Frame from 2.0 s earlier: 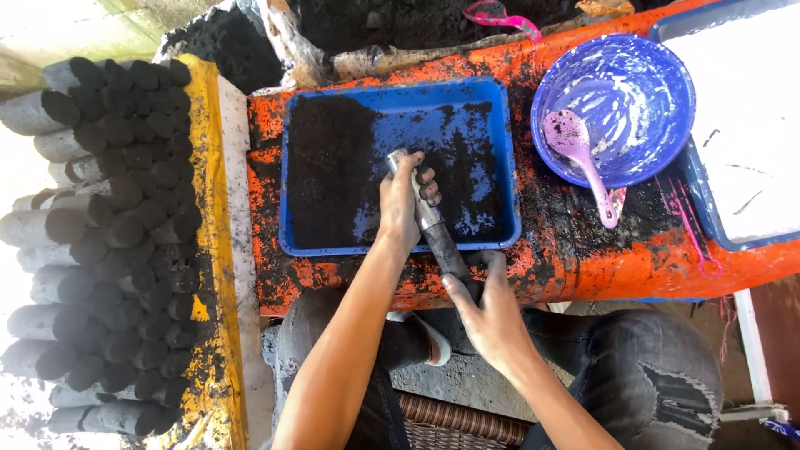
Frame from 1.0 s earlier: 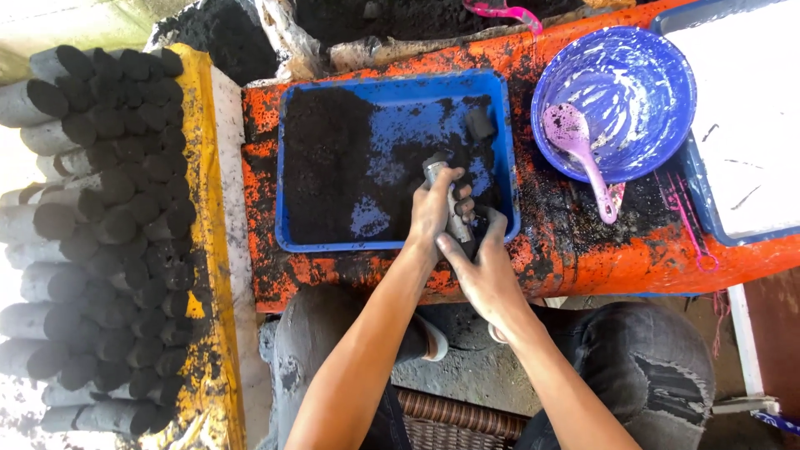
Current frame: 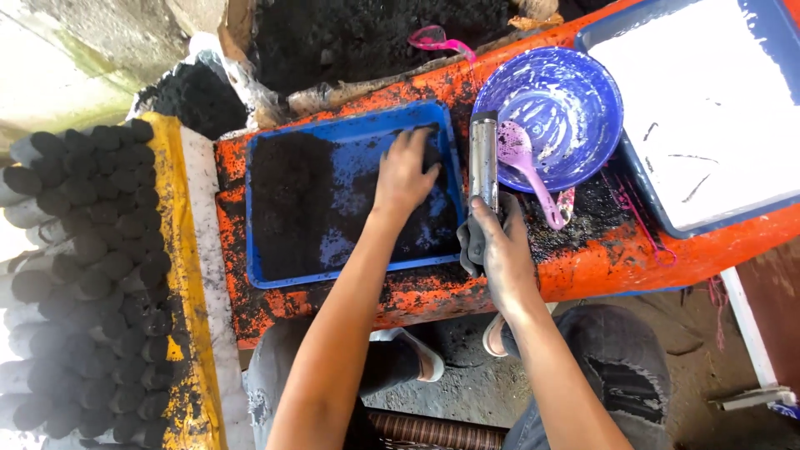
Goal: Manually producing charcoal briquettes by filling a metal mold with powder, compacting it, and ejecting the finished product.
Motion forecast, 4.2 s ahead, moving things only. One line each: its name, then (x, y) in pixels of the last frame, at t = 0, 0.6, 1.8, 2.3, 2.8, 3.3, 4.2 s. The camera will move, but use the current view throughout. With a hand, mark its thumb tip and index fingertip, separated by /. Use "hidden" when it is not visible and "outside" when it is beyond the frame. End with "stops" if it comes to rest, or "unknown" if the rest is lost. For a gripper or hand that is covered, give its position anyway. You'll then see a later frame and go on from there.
silver metal tube mold: (484, 162) (455, 175) (441, 183) (441, 184) (440, 177) (387, 199) (338, 187)
dark plunger rod: (474, 240) (462, 248) (449, 261) (451, 251) (452, 231) (415, 240) (392, 244)
cylindrical charcoal briquette: (426, 140) (204, 256) outside outside outside hidden hidden
left hand: (437, 165)/(430, 130) (230, 248)/(228, 229) outside outside (407, 192)/(389, 160) (401, 179)/(376, 174) (337, 164)/(308, 162)
right hand: (471, 197)/(487, 191) (438, 210)/(476, 195) (435, 225)/(446, 215) (433, 231)/(451, 214) (422, 223)/(452, 206) (385, 246)/(419, 216) (392, 276)/(416, 234)

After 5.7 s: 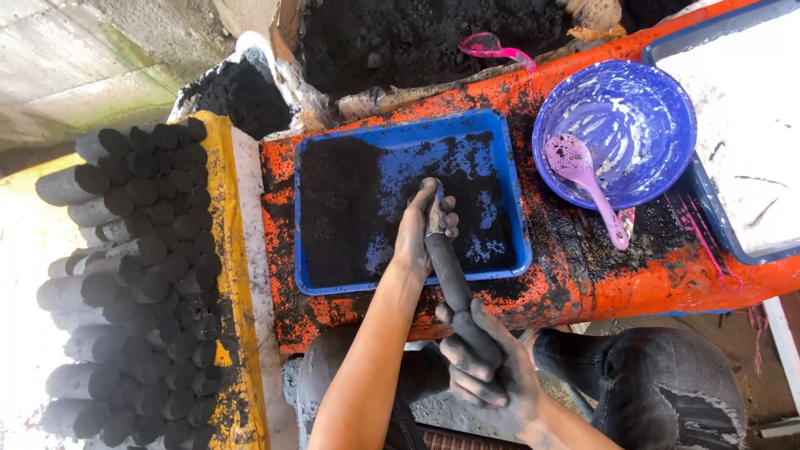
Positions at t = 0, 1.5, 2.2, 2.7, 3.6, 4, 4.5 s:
silver metal tube mold: (434, 210) (364, 186) (371, 176) (387, 179) (402, 179) (372, 172) (371, 170)
dark plunger rod: (459, 297) (394, 152) stops
left hand: (433, 183)/(443, 192) (325, 154)/(354, 139) (356, 159)/(364, 136) (374, 178)/(378, 138) (407, 190)/(405, 161) (398, 180)/(383, 165) (395, 177)/(382, 162)
right hand: (476, 306)/(442, 316) (387, 218)/(390, 185) (427, 238)/(422, 235) (424, 243)/(425, 205) (429, 187)/(423, 168) (393, 259)/(392, 245) (388, 272)/(398, 276)

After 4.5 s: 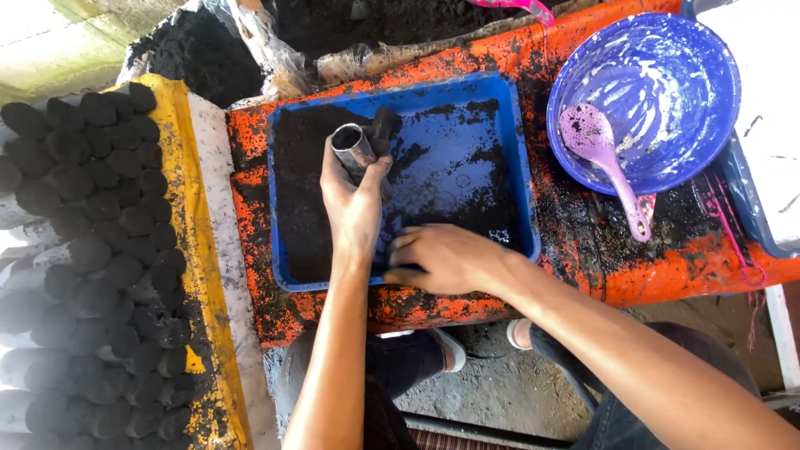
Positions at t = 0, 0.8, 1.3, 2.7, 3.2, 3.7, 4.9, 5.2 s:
silver metal tube mold: (355, 153) (357, 152) (359, 150) (373, 152) (369, 149) (358, 148) (374, 149) (432, 171)
left hand: (385, 161)/(368, 142) (387, 163)/(373, 139) (391, 159)/(376, 144) (400, 162)/(387, 144) (397, 159)/(384, 141) (390, 157)/(375, 140) (401, 162)/(388, 142) (453, 185)/(444, 162)
right hand: (378, 275)/(389, 276) (472, 237)/(452, 219) (439, 231)/(441, 225) (446, 270)/(457, 263) (456, 271)/(460, 238) (461, 268)/(459, 251) (460, 190)/(461, 211) (510, 104)/(493, 123)

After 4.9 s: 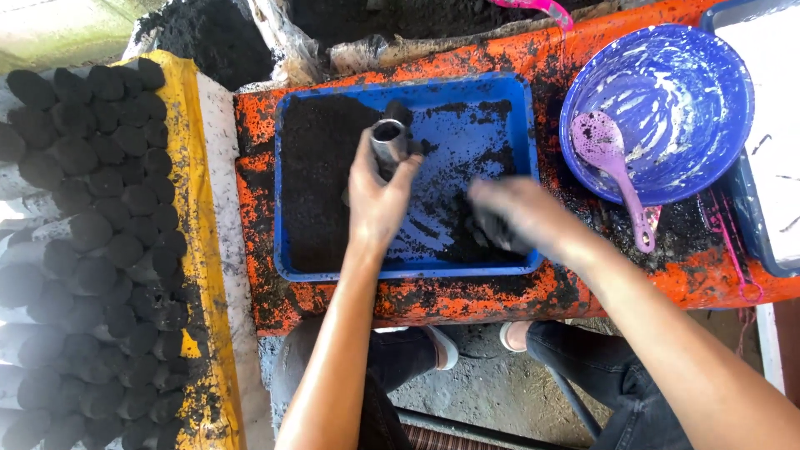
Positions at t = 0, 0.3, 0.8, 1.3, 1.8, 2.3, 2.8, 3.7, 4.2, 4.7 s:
silver metal tube mold: (390, 145) (446, 170) (479, 191) (470, 192) (445, 190) (439, 181) (443, 181) (444, 180) (456, 187) (450, 185)
left hand: (417, 160)/(405, 139) (466, 186)/(458, 162) (495, 202)/(489, 174) (486, 199)/(477, 187) (461, 211)/(449, 171) (459, 199)/(437, 154) (465, 198)/(440, 155) (462, 199)/(437, 155) (462, 205)/(443, 164) (468, 200)/(441, 160)
right hand: (473, 192)/(472, 212) (532, 109)/(513, 126) (542, 83)/(518, 122) (521, 104)/(464, 139) (475, 219)/(478, 186) (429, 263)/(428, 248) (465, 258)/(478, 235) (471, 208)/(476, 228) (523, 109)/(481, 136) (480, 171)/(474, 156)

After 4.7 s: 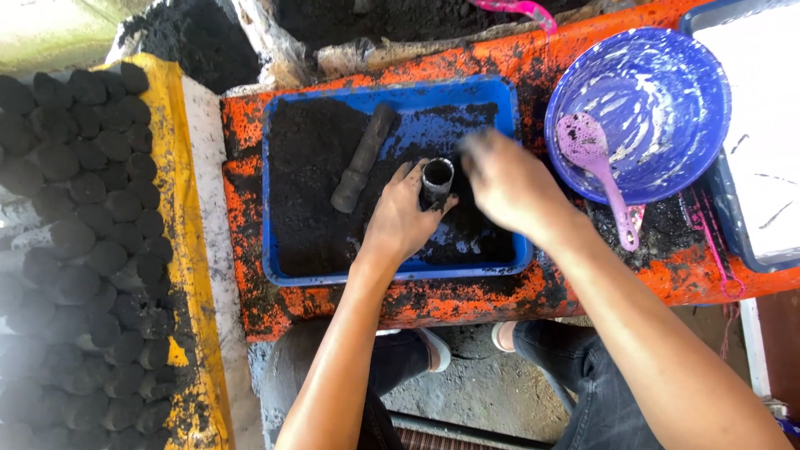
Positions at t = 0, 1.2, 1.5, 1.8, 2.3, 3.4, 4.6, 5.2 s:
silver metal tube mold: (436, 183) (435, 179) (435, 179) (437, 179) (438, 179) (426, 176) (421, 175) (414, 179)
left hand: (454, 198)/(427, 158) (459, 192)/(428, 156) (457, 194)/(430, 156) (457, 196)/(427, 155) (453, 193)/(427, 157) (439, 191)/(418, 152) (436, 194)/(425, 162) (431, 192)/(417, 154)
right hand: (465, 168)/(459, 154) (418, 269)/(444, 243) (399, 264)/(411, 230) (405, 277)/(405, 256) (466, 179)/(486, 212) (467, 227)/(467, 207) (450, 218)/(444, 211) (484, 212)/(452, 208)

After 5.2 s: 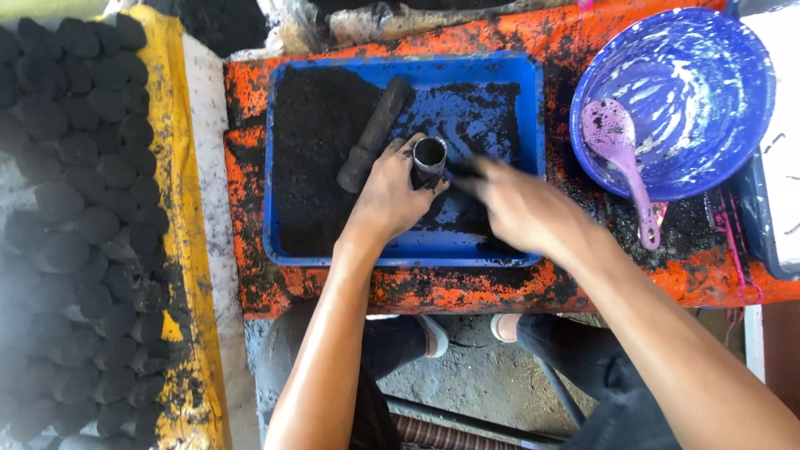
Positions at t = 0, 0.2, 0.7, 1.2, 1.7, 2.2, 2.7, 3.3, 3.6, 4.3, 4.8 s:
silver metal tube mold: (428, 162) (426, 159) (427, 160) (432, 160) (429, 160) (432, 157) (433, 159) (442, 161) (447, 161) (437, 165) (433, 163)
left hand: (445, 178)/(432, 136) (441, 178)/(429, 138) (443, 179)/(426, 139) (448, 177)/(428, 135) (444, 181)/(429, 141) (450, 177)/(428, 142) (445, 182)/(432, 145) (436, 186)/(430, 139) (438, 186)/(433, 139) (440, 185)/(431, 151) (437, 189)/(426, 168)
right hand: (499, 203)/(465, 196) (507, 256)/(494, 254) (417, 248)/(419, 242) (456, 174)/(454, 136) (465, 257)/(493, 245) (475, 265)/(479, 247) (444, 260)/(468, 248) (526, 74)/(505, 102) (487, 64)/(461, 93) (465, 103)/(442, 109) (507, 253)/(478, 238)

